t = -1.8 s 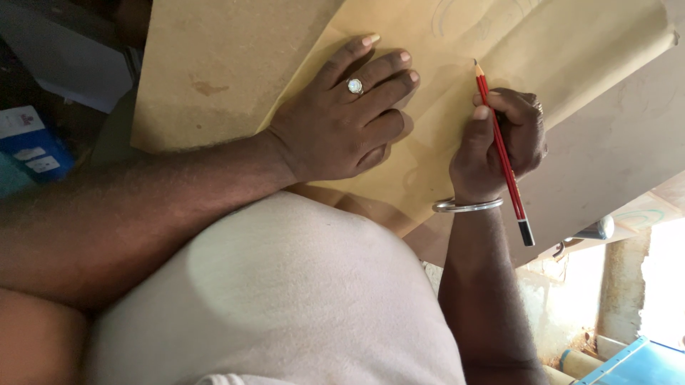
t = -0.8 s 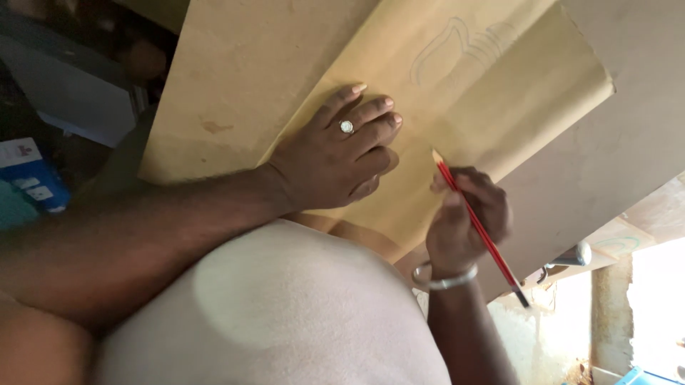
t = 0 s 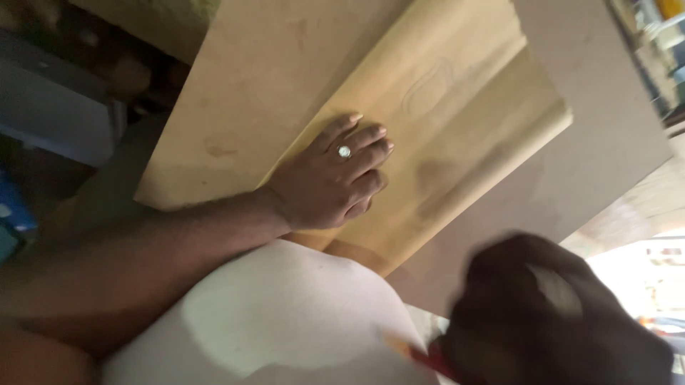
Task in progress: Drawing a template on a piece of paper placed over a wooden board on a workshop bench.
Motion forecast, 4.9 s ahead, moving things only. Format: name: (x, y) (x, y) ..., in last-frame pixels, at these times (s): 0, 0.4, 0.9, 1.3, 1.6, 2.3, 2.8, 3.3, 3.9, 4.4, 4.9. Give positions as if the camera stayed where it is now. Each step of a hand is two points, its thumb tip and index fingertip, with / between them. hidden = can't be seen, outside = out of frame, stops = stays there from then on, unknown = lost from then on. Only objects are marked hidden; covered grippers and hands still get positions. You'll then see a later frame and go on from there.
red pencil with black end: (426, 358) (492, 213) (490, 190) (483, 196) (481, 191) (481, 189) (480, 187) stops
right hand: (456, 310)/(481, 298) (452, 174)/(458, 159) (465, 155)/(465, 145) (459, 160)/(459, 154) (458, 155)/(456, 149) (458, 152)/(457, 147) (457, 150)/(459, 145) (458, 149)/(459, 144) (457, 146)/(457, 143) stops

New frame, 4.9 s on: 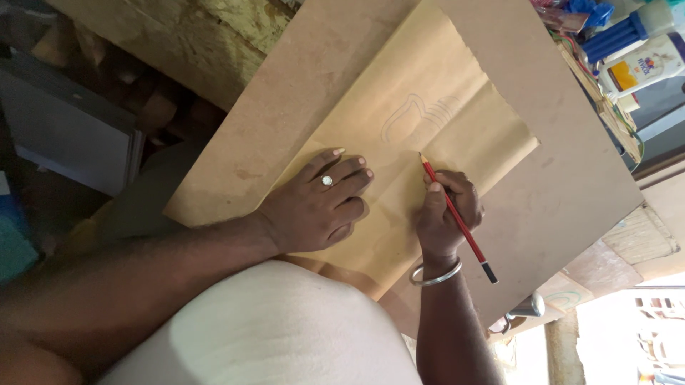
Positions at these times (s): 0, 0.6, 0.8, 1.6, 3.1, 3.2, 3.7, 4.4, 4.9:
right hand: (437, 180)/(438, 177) (434, 181)/(435, 180) (434, 180)/(435, 179) (435, 183)/(434, 181) (427, 188)/(431, 187) stops

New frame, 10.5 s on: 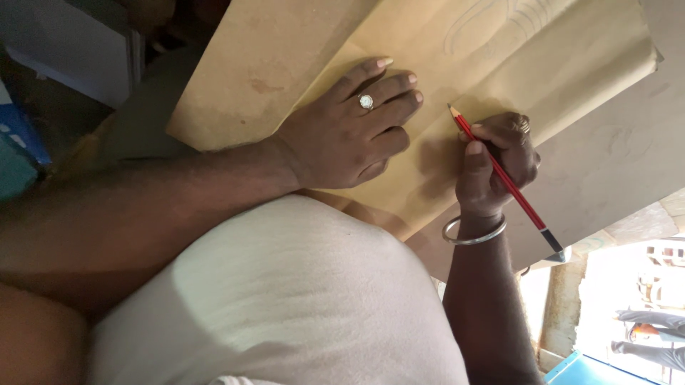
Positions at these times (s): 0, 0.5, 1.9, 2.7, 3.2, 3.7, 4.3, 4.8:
red pencil with black end: (504, 178) (505, 178) (427, 236) (428, 234) (430, 232) stops
left hand: (391, 147)/(382, 135) (390, 148)/(387, 137) (396, 161)/(396, 141) (398, 156)/(395, 139) (398, 153)/(398, 137) (401, 156)/(394, 136) (400, 154)/(392, 137) (398, 149)/(391, 136)
right hand: (475, 136)/(476, 130) (478, 140)/(479, 129) (407, 205)/(414, 192) (408, 202)/(415, 192) (411, 200)/(415, 191) (412, 194)/(416, 192) stops

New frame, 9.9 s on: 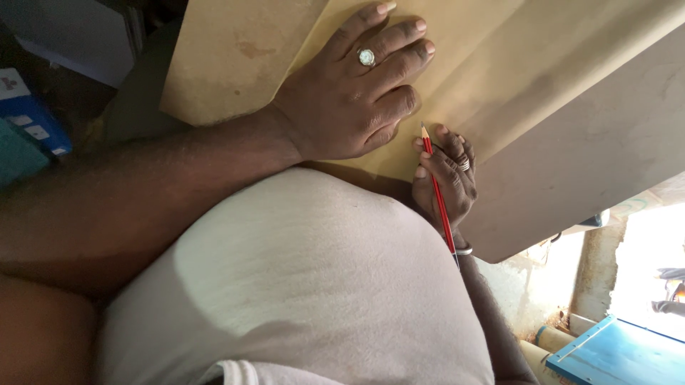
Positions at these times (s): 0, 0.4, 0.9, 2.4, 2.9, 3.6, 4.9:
left hand: (395, 110)/(389, 98) (396, 111)/(389, 97) (396, 110)/(389, 97) (386, 114)/(388, 99) stops

